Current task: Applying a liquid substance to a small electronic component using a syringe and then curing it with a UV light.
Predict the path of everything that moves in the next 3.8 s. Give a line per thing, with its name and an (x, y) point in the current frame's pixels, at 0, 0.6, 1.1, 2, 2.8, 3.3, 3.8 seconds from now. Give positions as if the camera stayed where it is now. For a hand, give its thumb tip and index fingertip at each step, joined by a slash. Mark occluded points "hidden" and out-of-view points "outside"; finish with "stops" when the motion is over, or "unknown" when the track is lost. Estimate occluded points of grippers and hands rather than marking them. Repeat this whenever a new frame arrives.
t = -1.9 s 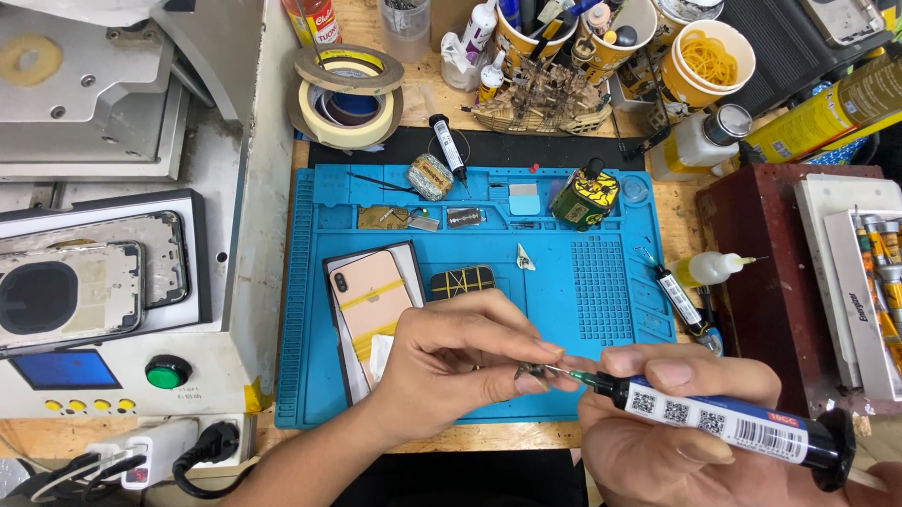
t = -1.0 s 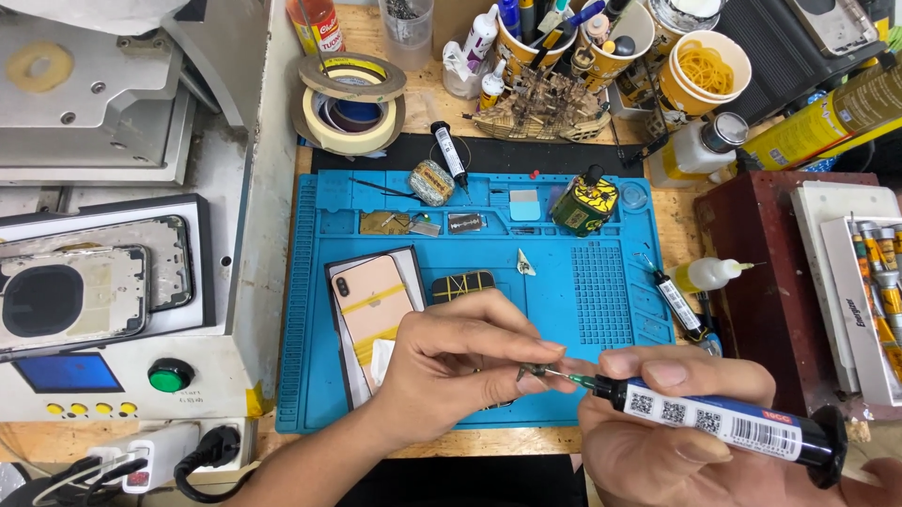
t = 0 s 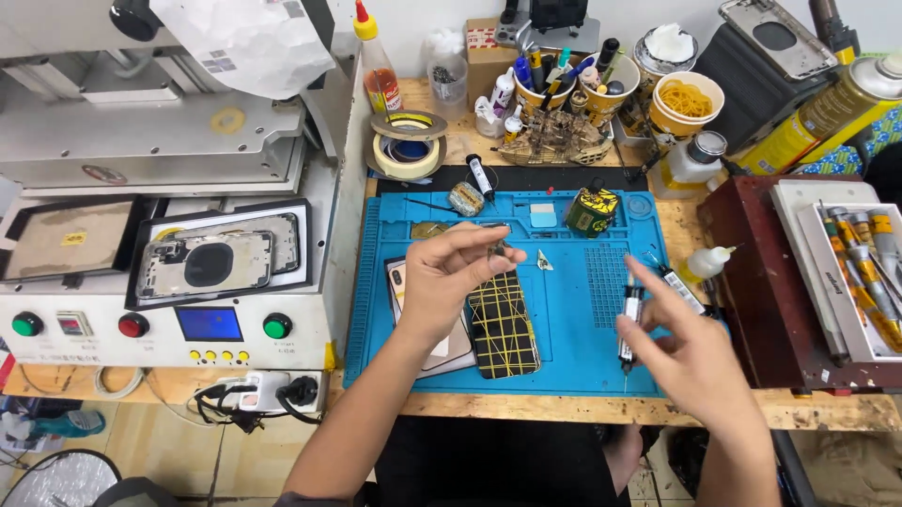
small dark electronic component: (498, 251) (496, 262) (495, 289) stops
black syringe with barcode label and green needle: (630, 321) (621, 343) (621, 343) (649, 280) (641, 218) (707, 273) (724, 345)
left hand: (507, 266)/(506, 232) (505, 273)/(503, 240) (500, 303)/(501, 273) (499, 303)/(496, 275) (503, 300)/(503, 273) (497, 293)/(496, 273) (505, 293)/(502, 277)
right hand: (623, 324)/(630, 254) (590, 300)/(591, 258) (605, 292)/(628, 266) (634, 266)/(653, 205) (637, 207)/(618, 189) (662, 259)/(749, 224) (669, 330)/(765, 329)

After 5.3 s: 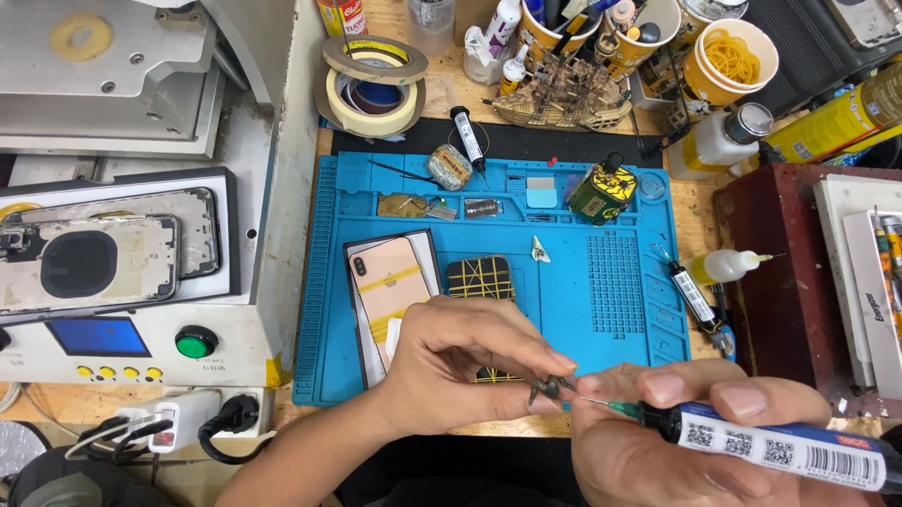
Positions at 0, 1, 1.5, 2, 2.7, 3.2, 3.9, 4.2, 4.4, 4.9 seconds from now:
small dark electronic component: (548, 389) (558, 370) (559, 382) (555, 396) stops
black syringe with barcode label and green needle: (772, 448) (801, 285) (774, 425) (754, 427) (741, 414) stops
left hand: (549, 412)/(561, 362) (559, 393)/(572, 349) (557, 399)/(559, 359) stops
right hand: (756, 462)/(789, 423) (816, 308)/(899, 295) (752, 454)/(844, 445) (739, 453)/(847, 454) (757, 446)/(868, 458) (748, 443)/(830, 432) (754, 441)/(822, 424) (750, 434)/(806, 412) (756, 444)/(808, 421) (753, 437)/(805, 420)

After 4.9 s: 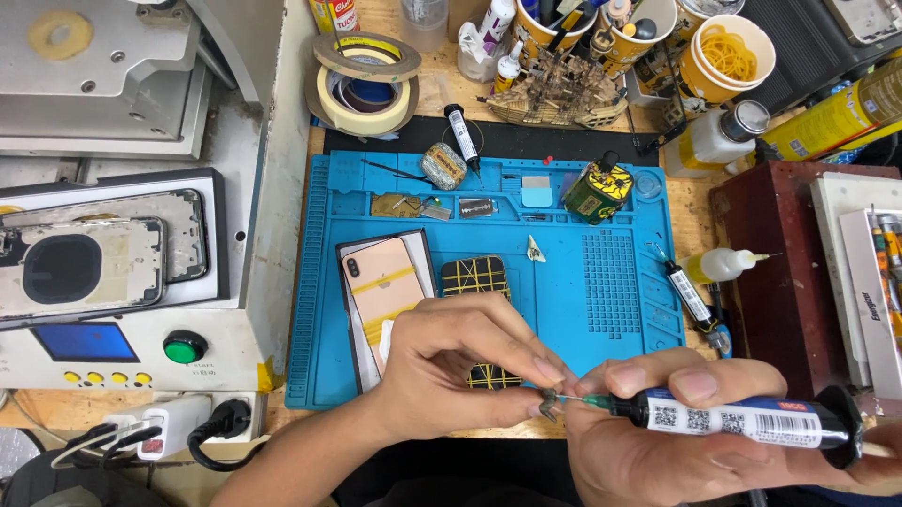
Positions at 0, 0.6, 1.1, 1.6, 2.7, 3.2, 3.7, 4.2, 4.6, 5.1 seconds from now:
right hand: (751, 444)/(803, 427) (746, 445)/(831, 435) (765, 447)/(879, 453) (750, 451)/(859, 446) (731, 440)/(755, 414) (736, 444)/(779, 417) (739, 443)/(794, 428) (699, 411)/(847, 433) (636, 384)/(717, 379) (703, 417)/(792, 411)

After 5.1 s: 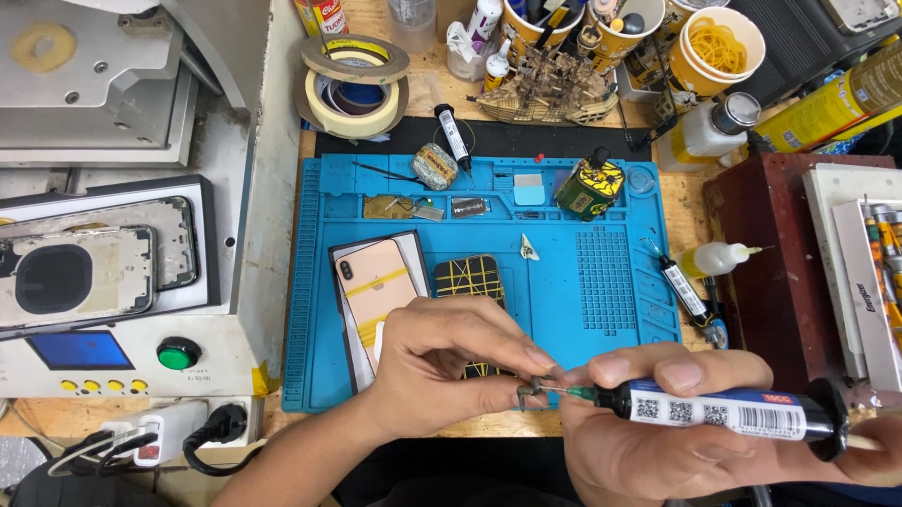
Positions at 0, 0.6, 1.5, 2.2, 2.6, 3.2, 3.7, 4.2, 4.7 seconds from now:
right hand: (691, 414)/(779, 406) (716, 426)/(806, 419) (726, 434)/(730, 382) (662, 398)/(717, 385) (729, 448)/(786, 414) (720, 439)/(747, 397) (727, 438)/(801, 415) (737, 440)/(825, 421) (724, 443)/(796, 436)

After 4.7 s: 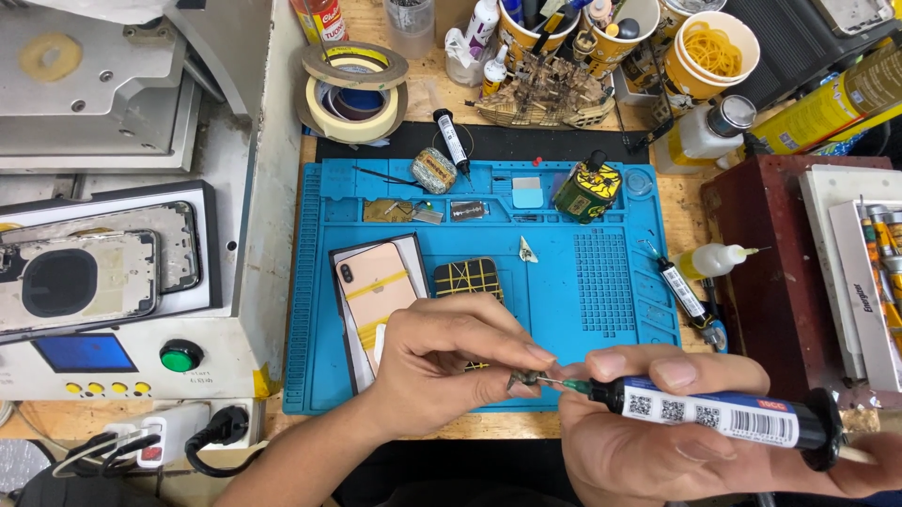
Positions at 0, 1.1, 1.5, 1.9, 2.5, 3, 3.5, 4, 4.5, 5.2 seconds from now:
right hand: (717, 440)/(786, 433) (572, 402)/(606, 392) (602, 371)/(589, 392) (701, 410)/(658, 383) (688, 413)/(688, 380) (605, 364)/(588, 393) (697, 407)/(671, 376) (696, 400)/(623, 389) (621, 351)/(588, 384) (682, 409)/(651, 369)

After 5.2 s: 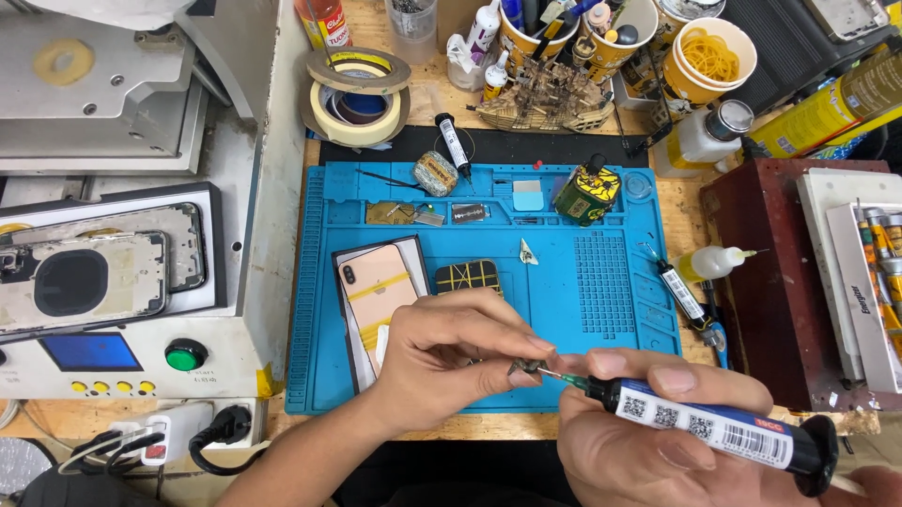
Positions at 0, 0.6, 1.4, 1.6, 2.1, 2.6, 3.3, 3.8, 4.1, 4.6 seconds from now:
black syringe with barcode label and green needle: (702, 424) (702, 416) (703, 423) (698, 421) (702, 414) (708, 410) (702, 412) (704, 406) (703, 404) (708, 400)
right hand: (684, 405)/(654, 367) (686, 395)/(613, 379) (649, 354)/(584, 373) (652, 370)/(588, 380) (688, 395)/(609, 375) (679, 360)/(597, 393) (679, 394)/(619, 382) (687, 397)/(648, 378) (694, 364)/(857, 434) (690, 370)/(831, 422)

